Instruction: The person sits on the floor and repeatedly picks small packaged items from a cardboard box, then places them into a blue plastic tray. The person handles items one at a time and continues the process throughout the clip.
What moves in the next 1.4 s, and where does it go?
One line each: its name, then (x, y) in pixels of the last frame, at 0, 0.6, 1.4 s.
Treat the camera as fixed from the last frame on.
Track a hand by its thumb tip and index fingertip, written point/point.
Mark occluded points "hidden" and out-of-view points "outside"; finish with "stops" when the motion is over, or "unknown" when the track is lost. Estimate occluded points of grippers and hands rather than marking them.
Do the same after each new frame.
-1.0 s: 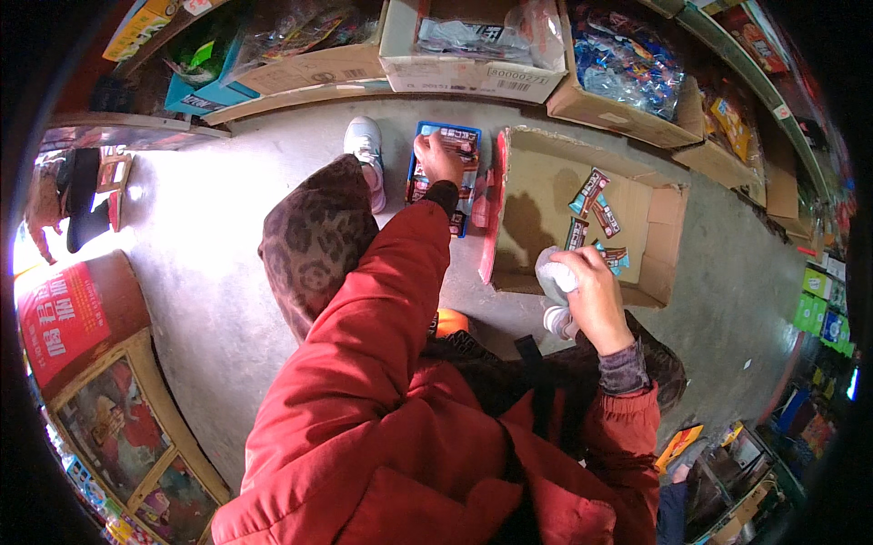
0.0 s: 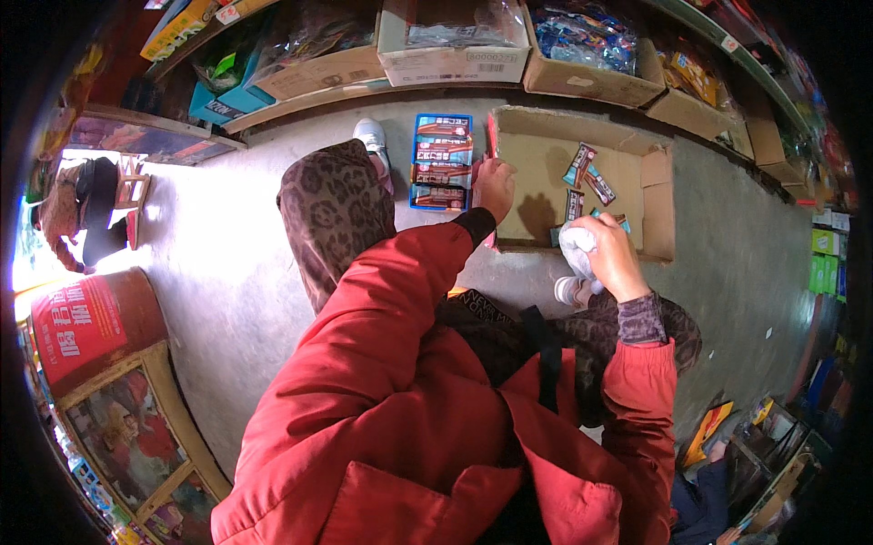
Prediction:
left hand: (508, 177)/(511, 171) (479, 166)/(477, 164) (464, 160)/(458, 143)

